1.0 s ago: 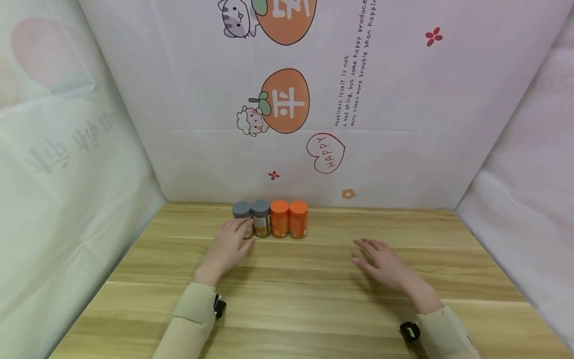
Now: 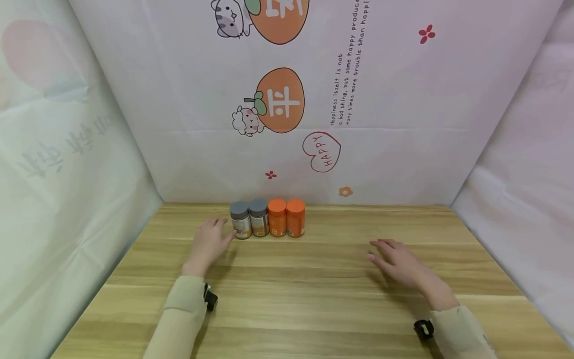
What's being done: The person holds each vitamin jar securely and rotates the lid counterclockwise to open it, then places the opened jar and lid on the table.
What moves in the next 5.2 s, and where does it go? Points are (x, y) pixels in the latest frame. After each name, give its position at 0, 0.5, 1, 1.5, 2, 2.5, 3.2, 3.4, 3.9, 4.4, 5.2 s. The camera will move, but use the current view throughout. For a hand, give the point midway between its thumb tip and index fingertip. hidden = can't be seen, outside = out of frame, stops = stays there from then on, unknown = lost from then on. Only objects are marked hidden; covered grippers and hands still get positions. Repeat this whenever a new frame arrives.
gray vitamin jar with white label: (241, 226) (241, 226) (241, 226) (241, 225) (241, 225) (240, 226) (241, 230) (243, 231) (251, 232) (263, 235) (280, 240)
gray lid with orange interior: (239, 208) (239, 208) (239, 208) (239, 209) (239, 209) (237, 210) (241, 213) (245, 213) (257, 216) (271, 221) (293, 229)
left hand: (236, 226) (238, 223) (243, 224) (248, 223) (249, 223) (247, 222) (249, 223) (252, 226) (259, 234) (270, 235) (289, 242)
right hand: (377, 249) (386, 249) (394, 249) (398, 249) unknown

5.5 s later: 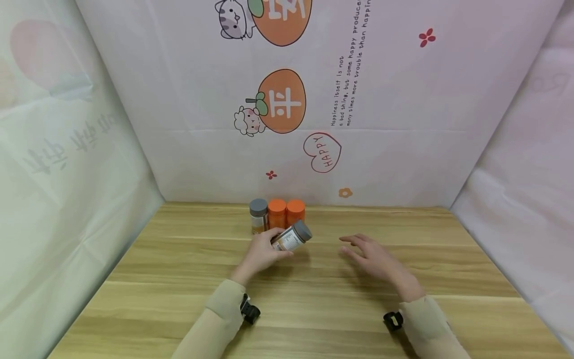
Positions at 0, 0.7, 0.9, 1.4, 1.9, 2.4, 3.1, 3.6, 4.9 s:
gray vitamin jar with white label: (288, 240) (298, 243) (301, 244) (306, 247) (309, 249) (313, 253) (314, 254) (313, 256) (309, 259)
gray lid with orange interior: (302, 231) (314, 235) (317, 236) (321, 239) (325, 242) (329, 247) (329, 249) (329, 252) (326, 254)
left hand: (296, 243) (307, 246) (310, 247) (314, 250) (316, 251) (320, 257) (317, 256) (316, 258) (316, 264)
right hand: (347, 244) (340, 245) (338, 244) (333, 241) (330, 237) (329, 240) (329, 242) (330, 248) (324, 251)

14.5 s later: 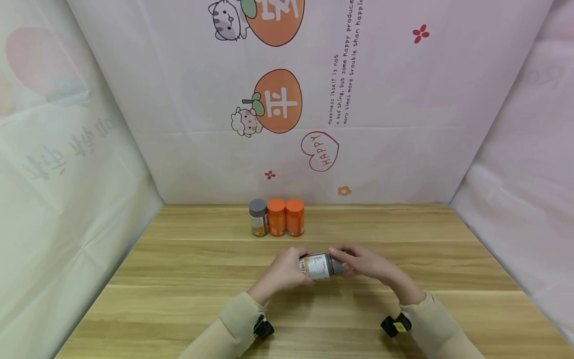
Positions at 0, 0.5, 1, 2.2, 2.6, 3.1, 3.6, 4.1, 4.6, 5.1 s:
gray vitamin jar with white label: (315, 266) (315, 266) (314, 266) (315, 264) (312, 262) (303, 256) (296, 254) (289, 251) (280, 244) (269, 240)
gray lid with orange interior: (336, 264) (336, 265) (336, 263) (340, 259) (338, 257) (340, 255) (346, 248) (351, 246) (356, 245) (363, 244)
left hand: (320, 271) (319, 271) (319, 272) (320, 271) (317, 269) (310, 263) (304, 261) (297, 258) (288, 252) (278, 247)
right hand: (337, 252) (335, 256) (336, 260) (339, 260) (339, 258) (342, 254) (346, 248) (353, 245) (356, 245) (363, 243)

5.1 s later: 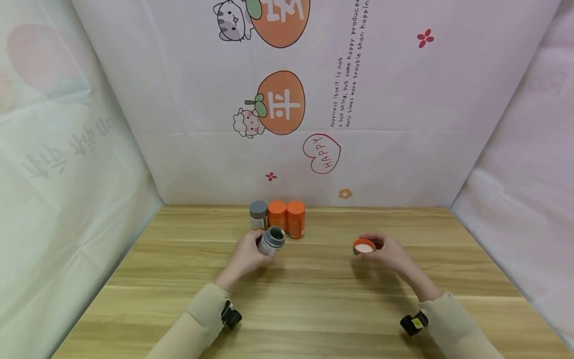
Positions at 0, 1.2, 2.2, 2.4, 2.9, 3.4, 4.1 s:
gray vitamin jar with white label: (270, 242) (253, 240) (240, 233) (238, 231) (236, 229) (235, 226) (232, 221)
gray lid with orange interior: (364, 247) (373, 245) (378, 239) (379, 237) (380, 235) (383, 233) (384, 229)
left hand: (279, 250) (262, 243) (248, 232) (246, 230) (243, 228) (242, 224) (237, 221)
right hand: (364, 246) (374, 244) (380, 237) (381, 236) (383, 235) (384, 233) (387, 228)

